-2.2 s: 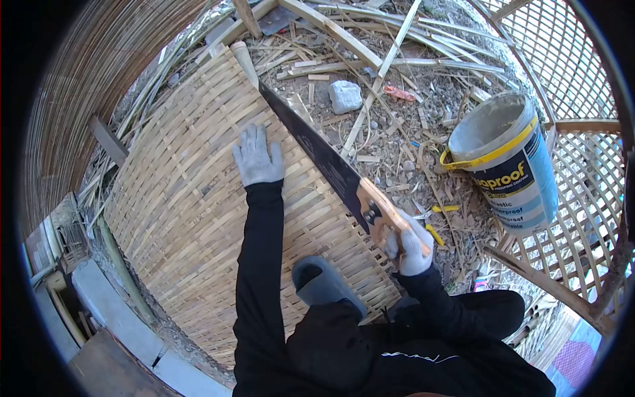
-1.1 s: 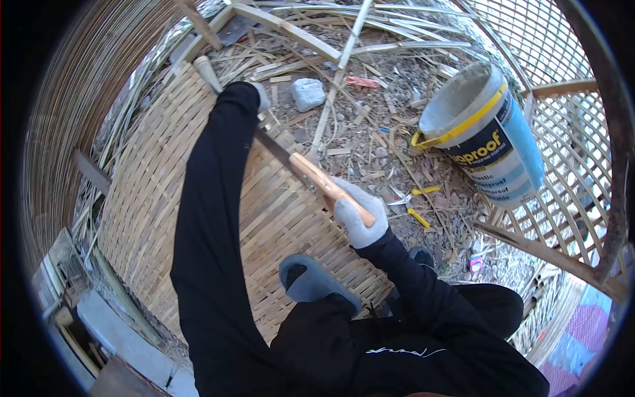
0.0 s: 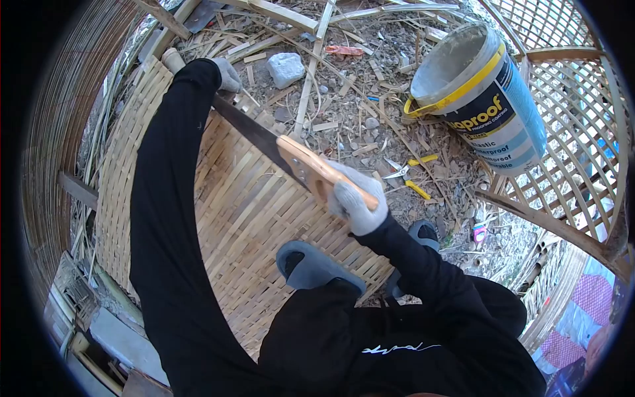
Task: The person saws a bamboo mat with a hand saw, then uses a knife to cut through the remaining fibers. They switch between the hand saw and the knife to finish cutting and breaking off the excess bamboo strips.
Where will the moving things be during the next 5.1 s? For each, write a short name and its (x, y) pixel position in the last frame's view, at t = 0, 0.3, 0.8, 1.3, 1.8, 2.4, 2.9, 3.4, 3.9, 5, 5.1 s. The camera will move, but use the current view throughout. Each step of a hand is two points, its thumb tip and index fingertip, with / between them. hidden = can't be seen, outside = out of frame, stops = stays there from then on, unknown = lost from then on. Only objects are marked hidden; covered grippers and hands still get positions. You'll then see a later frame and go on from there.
hand saw with wooden handle: (277, 151) (283, 156) (280, 148) (274, 141) (284, 150) (274, 144) (287, 123) (328, 103) (291, 82) stops
left hand: (238, 92)/(237, 90) (237, 91)/(237, 90) (238, 93)/(236, 87) (238, 91)/(237, 88) (240, 91)/(238, 89) (239, 96)/(236, 92) (154, 73)/(155, 68) (218, 127)/(206, 120) stops
right hand: (340, 185)/(326, 166) (349, 186)/(334, 167) (349, 171)/(331, 161) (338, 166)/(323, 153) (353, 177)/(335, 164) (337, 176)/(321, 157) (361, 152)/(338, 138) (359, 185)/(353, 149) (228, 95)/(242, 87) (206, 99)/(215, 94) (206, 105)/(218, 101)

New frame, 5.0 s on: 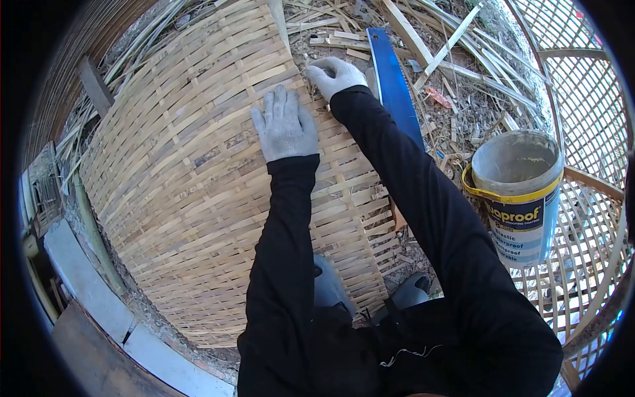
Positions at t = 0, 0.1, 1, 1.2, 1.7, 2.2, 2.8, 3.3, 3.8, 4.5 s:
hand saw with wooden handle: (402, 111) (402, 111) (402, 111) (402, 111) (402, 111) (402, 111) (402, 111) (402, 111) (409, 147) (430, 241)
left hand: (300, 108)/(292, 92) (299, 107)/(293, 92) (299, 106)/(292, 92) (298, 107)/(292, 92) (298, 107)/(292, 92) (299, 106)/(292, 91) (297, 107)/(290, 92) (300, 106)/(293, 91) (301, 109)/(295, 92) (303, 117)/(294, 111)
right hand: (305, 71)/(311, 69) (302, 77)/(310, 78) (307, 84)/(310, 79) (305, 86)/(308, 79) (304, 92)/(314, 88) (308, 82)/(312, 82) (332, 31)/(330, 42) (402, 185)/(407, 175) (404, 230)/(407, 211) (431, 288)/(443, 272)

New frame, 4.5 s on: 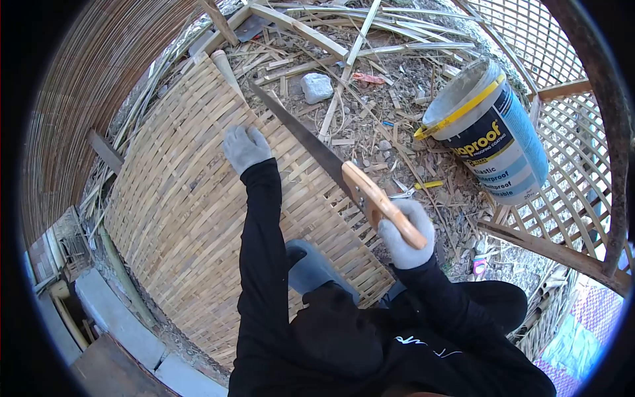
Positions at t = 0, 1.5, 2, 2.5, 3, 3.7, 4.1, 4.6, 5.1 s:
hand saw with wooden handle: (335, 167) (296, 143) (313, 160) (311, 137) (366, 119) (359, 118) stops
left hand: (252, 130)/(245, 128) (253, 129)/(248, 134) (253, 127)/(246, 121) (253, 128)/(245, 122) (253, 127)/(244, 119) (252, 131)/(242, 124) (254, 129)/(243, 122) (262, 135)/(245, 124) (273, 230)/(267, 224)
right hand: (380, 224)/(388, 205) (333, 177)/(335, 160) (354, 204)/(355, 180) (343, 173)/(345, 148) (404, 173)/(397, 146) (376, 207)/(371, 183) unknown

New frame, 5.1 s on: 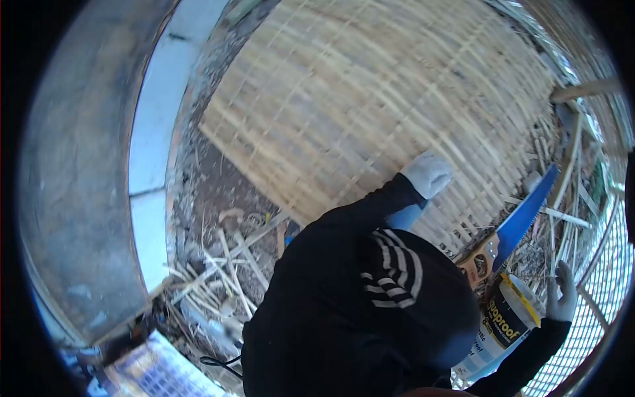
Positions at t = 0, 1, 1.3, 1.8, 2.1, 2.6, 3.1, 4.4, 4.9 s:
long dark knife: hidden hidden hidden (304, 243) (304, 275) hidden hidden (445, 183) (515, 211)
left hand: (446, 177)/(449, 170) (299, 266)/(268, 263) (294, 229)/(282, 223) (303, 248)/(297, 247) (298, 289)/(294, 286) (287, 287)/(278, 280) (290, 285)/(281, 279) (423, 172)/(453, 165) (502, 165)/(511, 143)
right hand: (553, 282)/(562, 263) (564, 252)/(565, 245) (545, 250)/(547, 242) (516, 249)/(517, 241) (522, 247)/(523, 237) (487, 240)/(490, 230) (483, 255)/(485, 248) (466, 225)/(475, 208) (512, 210)/(509, 202)

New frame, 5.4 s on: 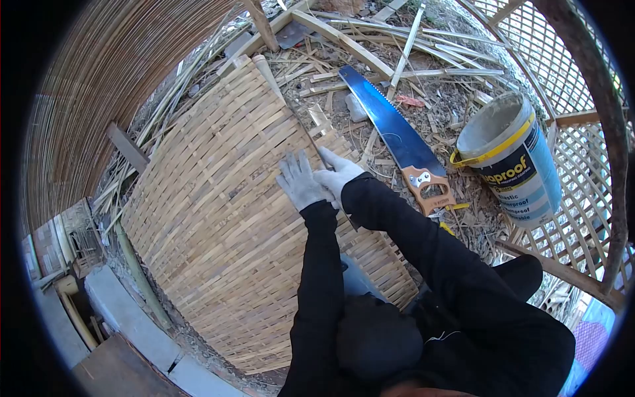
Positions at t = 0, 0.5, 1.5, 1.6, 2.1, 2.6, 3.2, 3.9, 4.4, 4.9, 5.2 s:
long dark knife: (322, 161) (323, 160) (336, 144) (321, 158) (320, 156) (320, 155) (442, 152) (321, 139) (320, 147) (319, 141) (314, 144)
right hand: (315, 175)/(322, 147) (320, 171)/(328, 145) (324, 169)/(331, 143) (320, 172)/(326, 146) (319, 178)/(322, 151) (320, 173)/(326, 151) (443, 191)/(451, 164) (317, 132)/(319, 99) (316, 148)/(314, 127) (319, 162)/(315, 149) (317, 162)/(312, 146)

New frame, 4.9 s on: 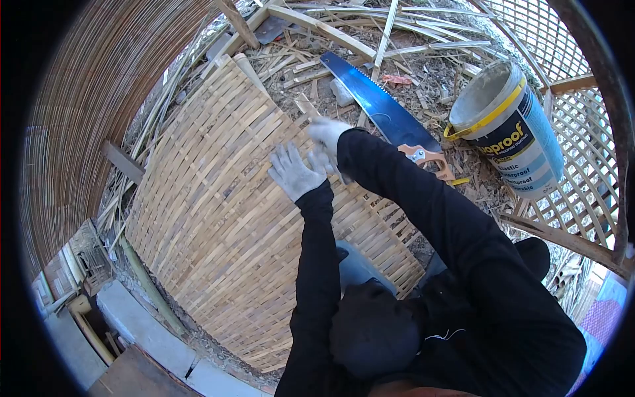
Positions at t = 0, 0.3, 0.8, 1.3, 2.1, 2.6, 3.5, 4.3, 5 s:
long dark knife: (306, 129) (301, 133) (306, 98) (331, 104) (326, 85) (297, 78) (300, 79) (298, 75) (303, 79)
woven bamboo mat: (256, 212) (256, 212) (256, 212) (254, 212) (251, 213) (248, 209) (239, 206) stops
left hand: (310, 155)/(290, 145) (311, 154)/(290, 143) (312, 154)/(292, 142) (315, 116)/(295, 117) (309, 118)/(296, 120) (304, 114)/(292, 111) (308, 118)/(298, 115) stops
right hand: (307, 150)/(303, 138) (305, 150)/(299, 135) (321, 124)/(326, 114) (354, 135)/(358, 129) (350, 107)/(350, 104) (296, 98)/(300, 93) (282, 103)/(292, 106) (284, 93)/(285, 83) (283, 101)/(276, 100)

